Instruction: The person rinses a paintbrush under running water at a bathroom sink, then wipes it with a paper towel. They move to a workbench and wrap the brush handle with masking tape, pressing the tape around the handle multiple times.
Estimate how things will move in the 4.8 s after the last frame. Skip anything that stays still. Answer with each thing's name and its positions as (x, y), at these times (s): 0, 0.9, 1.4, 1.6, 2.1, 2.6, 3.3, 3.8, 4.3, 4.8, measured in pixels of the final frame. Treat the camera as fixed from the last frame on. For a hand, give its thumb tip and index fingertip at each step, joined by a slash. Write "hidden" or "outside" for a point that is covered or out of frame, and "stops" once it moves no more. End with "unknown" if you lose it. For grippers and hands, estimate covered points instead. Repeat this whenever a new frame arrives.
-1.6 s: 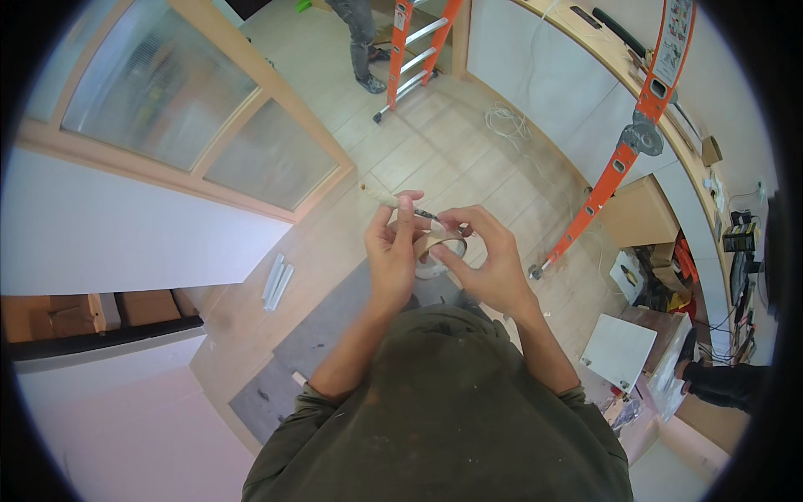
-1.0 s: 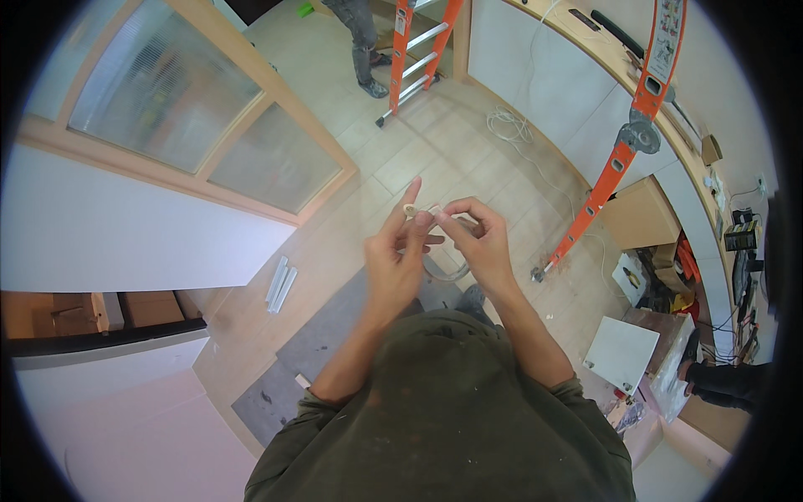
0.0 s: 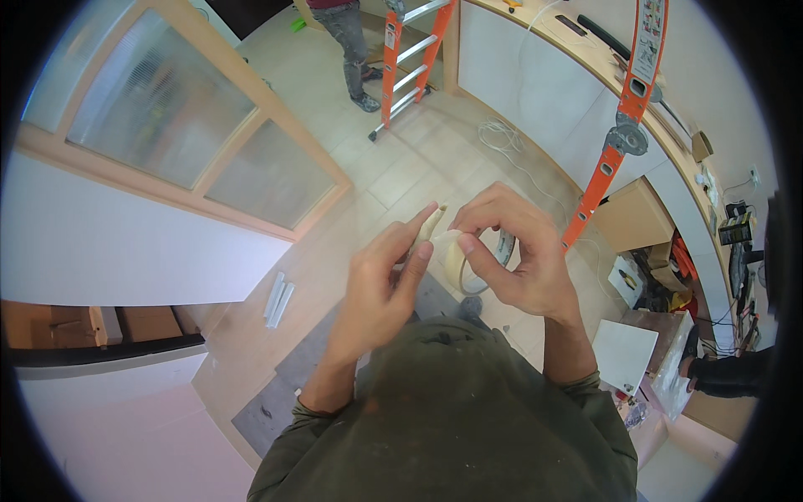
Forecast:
thin paintbrush with paint-speckled black handle: (425, 231) (445, 227) (342, 291) (337, 282) (413, 253) (347, 258) (337, 264) (339, 268) (345, 255) (239, 163)
roll of cream masking tape: (479, 259) (488, 254) (488, 248) (476, 259) (498, 282) (506, 279) hidden hidden (517, 199) (448, 179)
left hand: (426, 251)/(427, 207) (454, 239)/(452, 203) (453, 227)/(451, 204) (446, 223)/(442, 211) (445, 247)/(444, 237) (460, 314)/(473, 304) (444, 315)/(448, 307) (450, 267)/(441, 264) (439, 225)/(456, 195) (360, 150)/(405, 122)
right hand: (465, 241)/(465, 234) (472, 236)/(474, 225) (468, 230)/(471, 218) (462, 236)/(466, 224) (479, 246)/(478, 232) (484, 286)/(472, 290) (493, 289)/(486, 279) (488, 260)/(496, 257) (483, 236)/(478, 214) (474, 149)/(462, 115)

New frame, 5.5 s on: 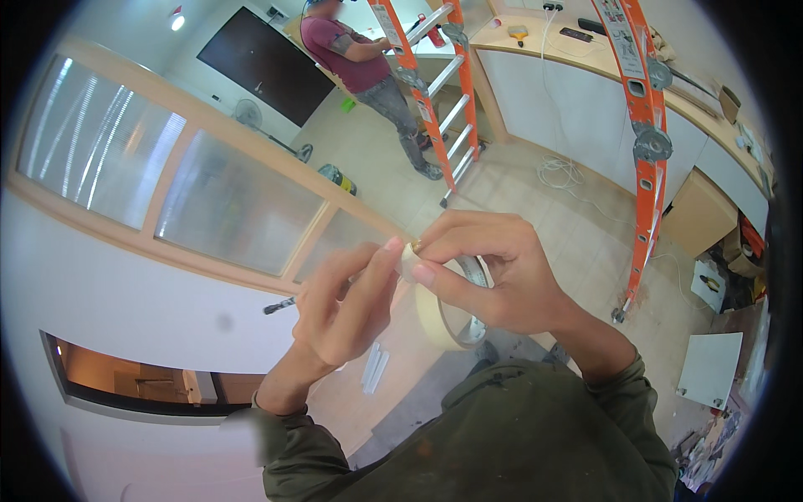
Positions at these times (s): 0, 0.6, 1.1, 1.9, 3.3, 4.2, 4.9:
thin paintbrush with paint-speckled black handle: (289, 302) (414, 267) (406, 275) (412, 267) (403, 256) (536, 237) (691, 225)
roll of cream masking tape: (453, 305) (464, 311) (472, 305) (449, 285) (455, 274) (612, 293) (731, 289)
left hand: (378, 264)/(394, 237) (409, 271)/(411, 257) (424, 278)/(415, 261) (411, 275)/(407, 263) (405, 253)/(404, 249) (580, 244)/(594, 245) (730, 263)/(743, 252)
right hand: (423, 275)/(420, 272) (435, 285)/(435, 278) (440, 279)/(440, 273) (440, 275)/(434, 259) (428, 272)/(426, 252) (607, 264)/(606, 262) (734, 262)/(739, 265)

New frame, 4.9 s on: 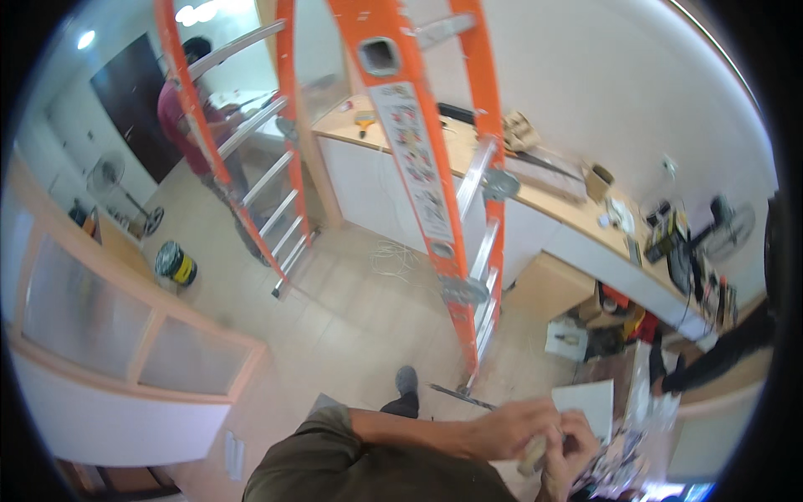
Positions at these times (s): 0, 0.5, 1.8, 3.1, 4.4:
thin paintbrush with paint-speckled black handle: (483, 404) (583, 338) (608, 315) (360, 458) (172, 306)
roll of cream masking tape: (537, 454) (585, 360) (577, 211) hidden hidden
left hand: (537, 433)/(553, 431) (589, 343)/(588, 341) (594, 304)/(587, 309) (318, 463)/(322, 449) (148, 303)/(154, 297)
right hand: (543, 432)/(552, 431) (584, 347)/(581, 352) (583, 205)/(591, 206) (378, 450)/(360, 446) (186, 314)/(181, 313)

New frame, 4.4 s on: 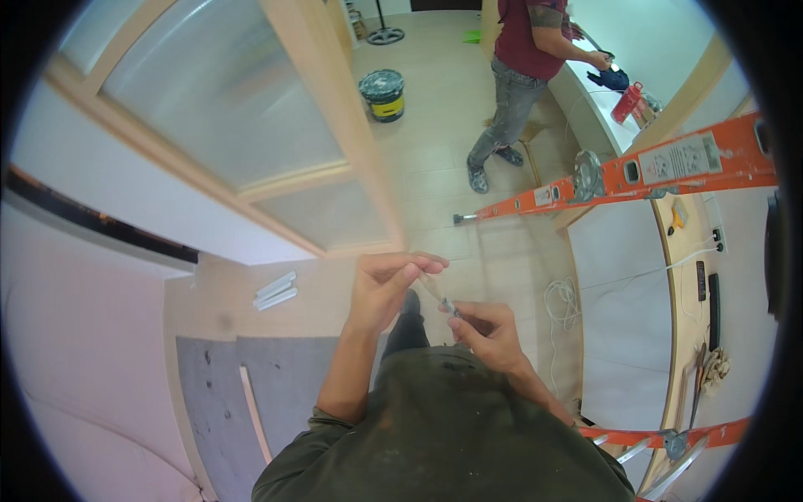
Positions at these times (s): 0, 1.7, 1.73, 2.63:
thin paintbrush with paint-speckled black handle: (445, 305) (495, 136) (492, 135) (421, 72)
left hand: (413, 268)/(429, 265) (481, 101)/(484, 101) (477, 98)/(481, 98) (398, 60)/(398, 56)
right hand: (450, 324)/(441, 310) (499, 151)/(484, 164) (496, 149)/(481, 162) (439, 85)/(422, 88)

